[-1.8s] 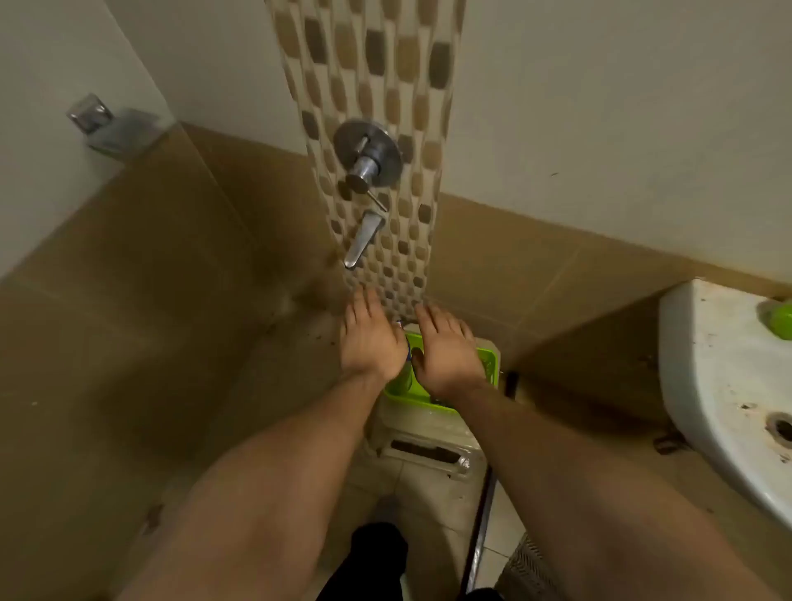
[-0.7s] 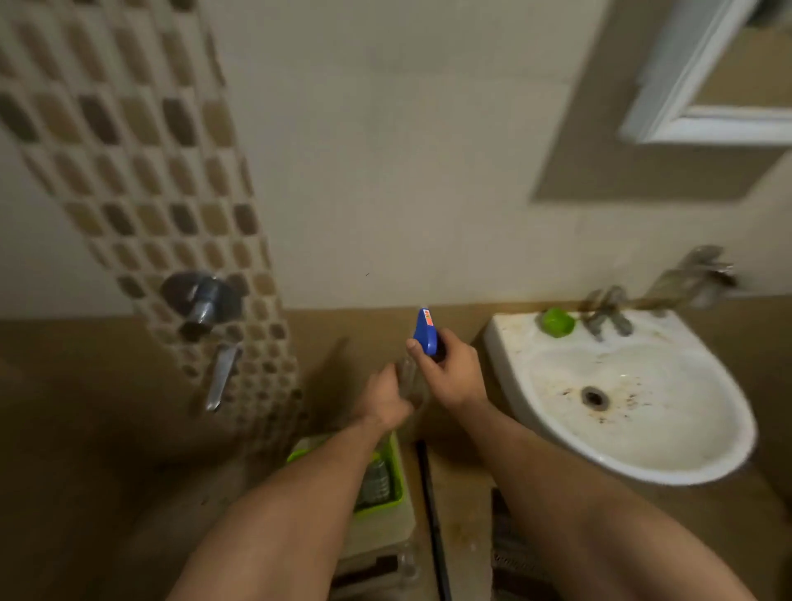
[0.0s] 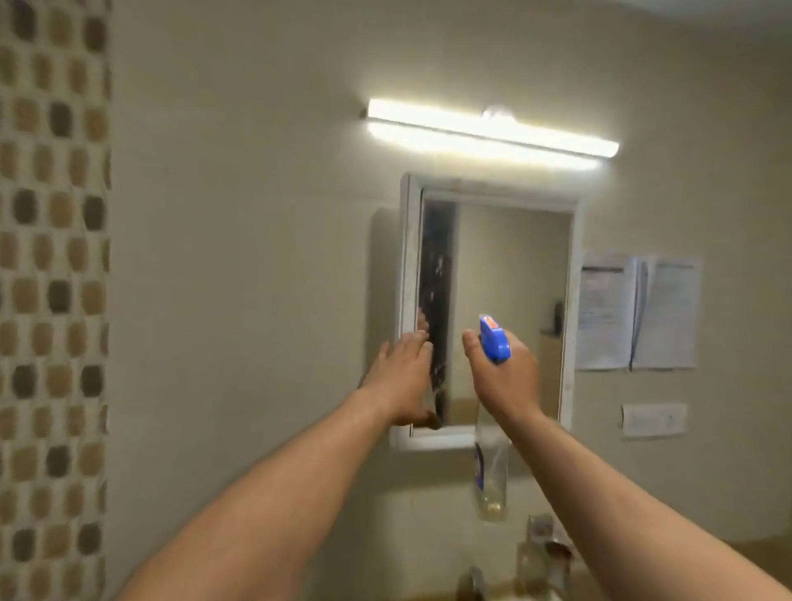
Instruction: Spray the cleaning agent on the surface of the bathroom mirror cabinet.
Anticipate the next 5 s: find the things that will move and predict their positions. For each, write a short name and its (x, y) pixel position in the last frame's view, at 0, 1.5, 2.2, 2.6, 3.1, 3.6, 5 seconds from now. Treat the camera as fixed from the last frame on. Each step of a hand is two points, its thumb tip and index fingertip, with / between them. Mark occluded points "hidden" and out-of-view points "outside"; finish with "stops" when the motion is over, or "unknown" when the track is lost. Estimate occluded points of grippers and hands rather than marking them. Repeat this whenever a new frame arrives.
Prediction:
clear spray bottle with blue trigger head: (493, 436) (590, 360) (503, 466) (585, 453) (589, 497) (459, 555) (668, 569)
left hand: (444, 421)/(433, 344) (410, 316)/(407, 255) (410, 344)/(407, 288) (426, 361)/(432, 304) (420, 373)/(430, 320) (410, 409)/(410, 349) (569, 470)/(566, 437)
right hand: (469, 333)/(477, 351) (587, 264)/(592, 291) (458, 377)/(468, 393) (595, 364)/(596, 392) (584, 398)/(589, 423) (436, 451)/(442, 474) (617, 466)/(629, 486)

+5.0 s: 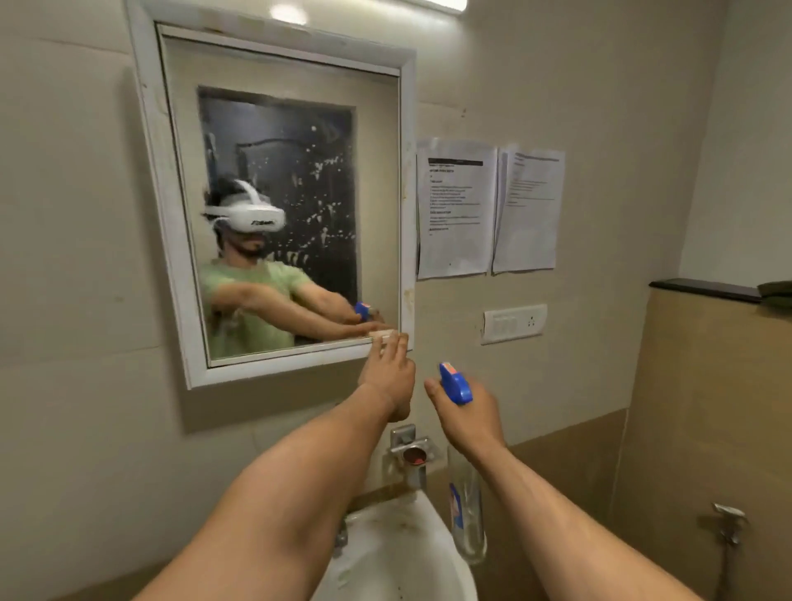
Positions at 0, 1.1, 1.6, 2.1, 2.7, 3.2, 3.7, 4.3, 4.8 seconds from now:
clear spray bottle with blue trigger head: (464, 477) (513, 456) (495, 415) (423, 444) (304, 407) (281, 230) (276, 211) (285, 218) (311, 278)
white mirrored cabinet door: (291, 198) (318, 204) (355, 197) (300, 177) (181, 196) (246, 193) stops
left hand: (400, 390)/(403, 357) (425, 381)/(400, 349) (427, 348)/(418, 342) (333, 391)/(283, 364) (107, 337)/(27, 228) (105, 120)/outside (76, 102)/outside (57, 94)/outside (114, 169)/(34, 77)
right hand: (430, 381)/(438, 399) (458, 380)/(467, 389) (444, 349)/(453, 358) (366, 342)/(375, 369) (229, 273)/(230, 261) (269, 50)/(253, 82) (244, 47)/(238, 67) (229, 25)/(207, 20) (286, 156)/(278, 158)

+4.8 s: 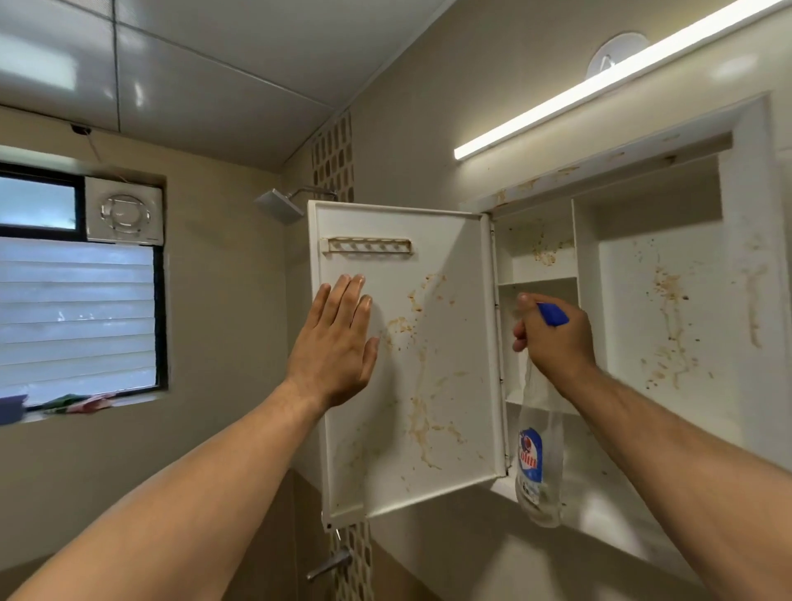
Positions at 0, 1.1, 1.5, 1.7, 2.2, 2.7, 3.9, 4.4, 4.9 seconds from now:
clear spray bottle with blue trigger head: (541, 421) (519, 596) outside outside (621, 523) (745, 300) outside outside outside
left hand: (375, 335)/(362, 294) (347, 401)/(332, 344) (327, 416)/(314, 361) (327, 416)/(312, 362) (491, 367)/(477, 314) (588, 270)/(561, 226) (539, 239)/(517, 187) (697, 315)/(683, 241) (716, 454)/(670, 346)
right hand: (523, 296)/(519, 298) (493, 445)/(489, 458) (383, 513)/(385, 497) (411, 534)/(406, 529) (554, 391)/(563, 383) (605, 163)/(610, 168) (679, 123)/(689, 118) (785, 235)/outside (780, 428)/outside

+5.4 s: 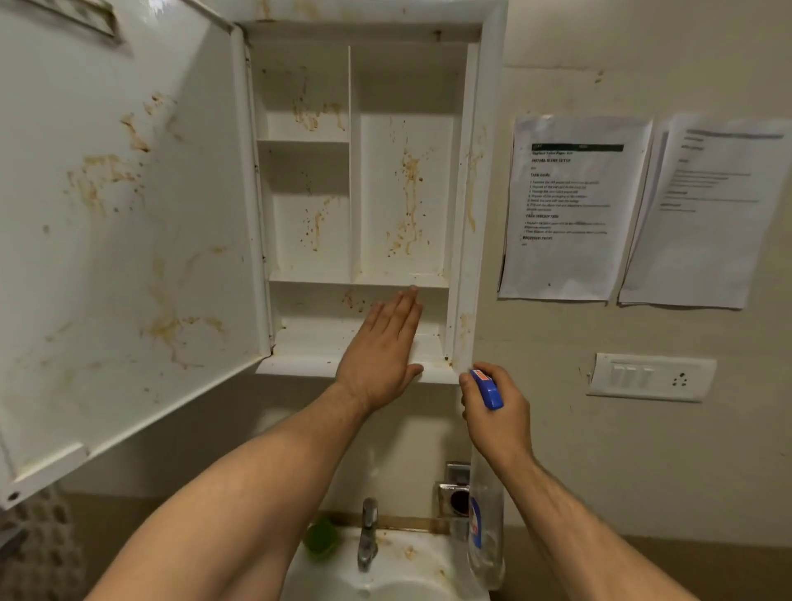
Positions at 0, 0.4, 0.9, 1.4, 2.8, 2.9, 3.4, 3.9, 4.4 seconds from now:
clear spray bottle with blue trigger head: (485, 489) (454, 506) (378, 489) (397, 440) (444, 266) (447, 258) (445, 289) (398, 325) (356, 210)
left hand: (424, 361)/(415, 295) (398, 377)/(373, 304) (328, 371)/(296, 299) (335, 345)/(298, 272) (362, 246)/(339, 150) (361, 249)/(343, 143) (359, 247)/(340, 153) (332, 266)/(301, 167) (293, 224)/(286, 122)
right hand: (466, 378)/(474, 366) (425, 392)/(429, 380) (353, 381)/(357, 369) (394, 323)/(403, 318) (427, 134)/(438, 133) (430, 123)/(440, 121) (436, 162)/(453, 162) (365, 224)/(369, 217) (301, 73)/(316, 68)

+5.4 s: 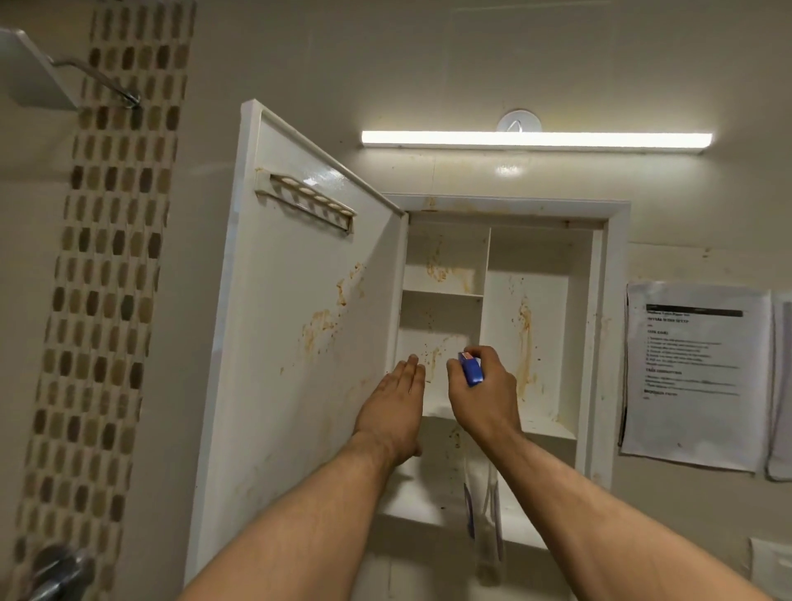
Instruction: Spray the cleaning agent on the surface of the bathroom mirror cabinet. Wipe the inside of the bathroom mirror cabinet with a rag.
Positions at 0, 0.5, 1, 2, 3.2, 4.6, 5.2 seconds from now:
clear spray bottle with blue trigger head: (480, 477) (479, 540) outside outside outside outside outside
left hand: (424, 441)/(416, 356) (414, 473)/(410, 387) (379, 532)/(403, 501) outside outside outside outside
right hand: (452, 359)/(463, 352) (440, 404)/(448, 393) (386, 510)/(385, 483) outside outside outside outside

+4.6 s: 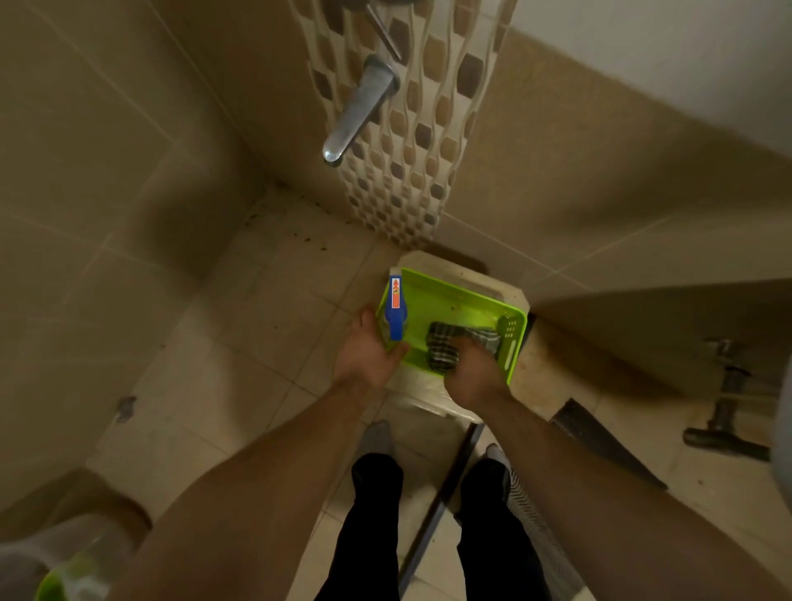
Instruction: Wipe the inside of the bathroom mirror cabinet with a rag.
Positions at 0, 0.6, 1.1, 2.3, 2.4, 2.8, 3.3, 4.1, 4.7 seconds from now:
green checked rag: (458, 344) (450, 348) (483, 360) outside outside hidden hidden hidden hidden
left hand: (408, 346)/(379, 310) (413, 384)/(366, 333) (435, 390)/(410, 354) outside unknown
right hand: (450, 377)/(444, 343) (463, 348)/(463, 341) (498, 369)/(502, 363) outside outside unknown

